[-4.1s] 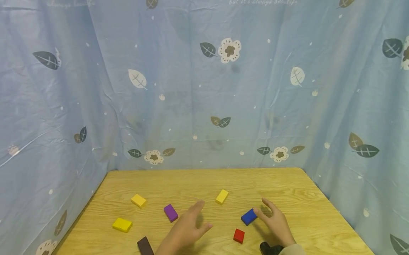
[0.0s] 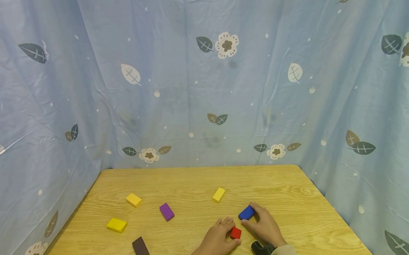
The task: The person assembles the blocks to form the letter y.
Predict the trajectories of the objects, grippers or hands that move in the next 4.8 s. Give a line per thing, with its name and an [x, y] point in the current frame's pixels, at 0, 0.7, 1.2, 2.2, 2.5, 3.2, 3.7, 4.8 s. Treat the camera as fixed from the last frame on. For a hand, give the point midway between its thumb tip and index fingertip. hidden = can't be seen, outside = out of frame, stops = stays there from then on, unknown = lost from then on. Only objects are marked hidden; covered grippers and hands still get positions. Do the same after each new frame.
small red block: [236, 233] [234, 230] [232, 227] [229, 224] [225, 223] [211, 219] [206, 220] [206, 218]
blue block: [247, 213] [248, 212] [248, 211] [246, 209] [238, 208] [222, 204] [213, 204] [212, 204]
left hand: [241, 235] [238, 232] [237, 229] [233, 226] [228, 224] [214, 220] [210, 221] [208, 220]

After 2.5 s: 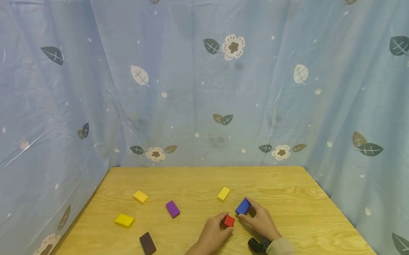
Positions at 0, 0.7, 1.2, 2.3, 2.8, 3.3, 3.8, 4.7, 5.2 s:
small red block: [229, 221] [216, 217] [211, 218] stops
blue block: [243, 207] [226, 203] [218, 203] stops
left hand: [232, 223] [219, 219] [215, 220] [213, 218] stops

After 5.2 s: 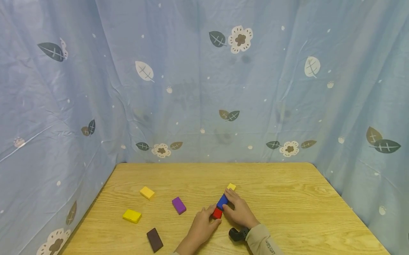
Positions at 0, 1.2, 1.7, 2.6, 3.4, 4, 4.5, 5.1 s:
left hand: [220, 214] [221, 212] [220, 211] [219, 211] [216, 209] [187, 196] [178, 201] [179, 202]

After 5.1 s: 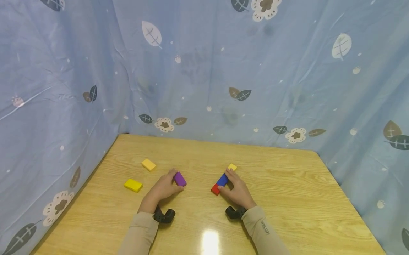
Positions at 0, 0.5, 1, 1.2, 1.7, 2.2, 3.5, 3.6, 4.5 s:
purple block: [180, 179] [179, 179] [184, 176] [185, 175] [191, 175] [200, 179] [208, 182] stops
left hand: [180, 179] [180, 179] [185, 177] [186, 176] [191, 176] [200, 180] [208, 182] stops

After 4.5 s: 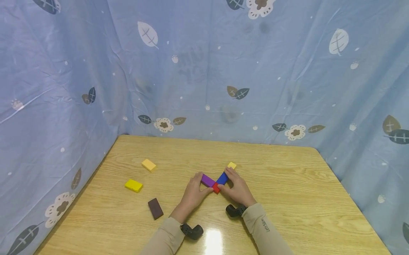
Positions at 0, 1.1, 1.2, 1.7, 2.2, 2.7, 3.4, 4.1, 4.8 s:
orange-yellow block: [149, 165] [149, 165] [149, 165] [149, 165] [149, 165] [149, 166] [158, 158] [176, 157] [192, 163]
left hand: [208, 181] [161, 162] [155, 162] [149, 162] [149, 167] [149, 166] [155, 158] [175, 157] [192, 163]

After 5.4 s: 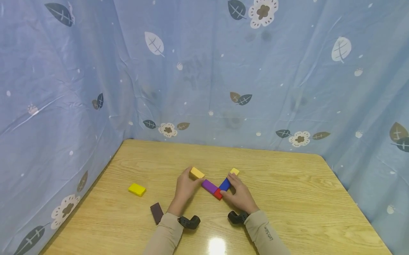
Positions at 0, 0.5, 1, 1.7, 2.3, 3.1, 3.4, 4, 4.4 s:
left hand: [197, 174] [198, 176] [198, 177] [197, 178] [193, 182] [159, 204] [159, 209] [159, 211] [157, 206]

